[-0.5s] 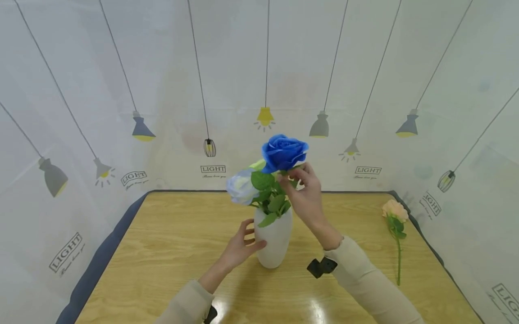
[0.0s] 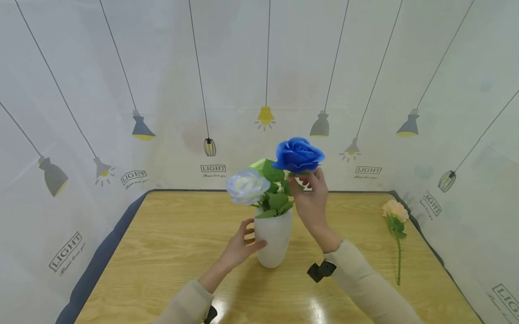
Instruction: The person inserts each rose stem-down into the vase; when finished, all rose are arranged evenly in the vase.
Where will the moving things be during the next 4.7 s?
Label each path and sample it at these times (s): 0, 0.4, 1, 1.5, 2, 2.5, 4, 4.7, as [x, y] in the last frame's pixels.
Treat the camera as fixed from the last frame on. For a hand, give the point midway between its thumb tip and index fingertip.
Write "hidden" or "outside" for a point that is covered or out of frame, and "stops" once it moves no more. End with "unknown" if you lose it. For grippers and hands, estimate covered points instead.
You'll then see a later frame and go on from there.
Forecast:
blue rose: [298, 156] [296, 166] [289, 179] [295, 177] stops
peach rose: [395, 212] [395, 212] [395, 212] [395, 212] [395, 212] [395, 212] [396, 212] [391, 199]
right hand: [290, 175] [288, 186] [286, 200] [314, 197] [351, 213] [374, 229] [388, 255] [370, 235]

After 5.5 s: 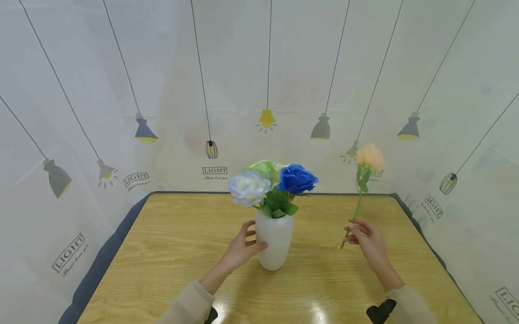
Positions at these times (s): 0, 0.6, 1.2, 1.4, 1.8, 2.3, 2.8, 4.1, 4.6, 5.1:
peach rose: [370, 158] [364, 122] [326, 95] [310, 90] [276, 100] [254, 118] [252, 133] [252, 153] [267, 164] [259, 176]
right hand: [348, 221] [324, 207] [298, 199] [290, 195] [282, 196] [276, 206] [278, 212] [268, 184] [276, 196] [276, 204]

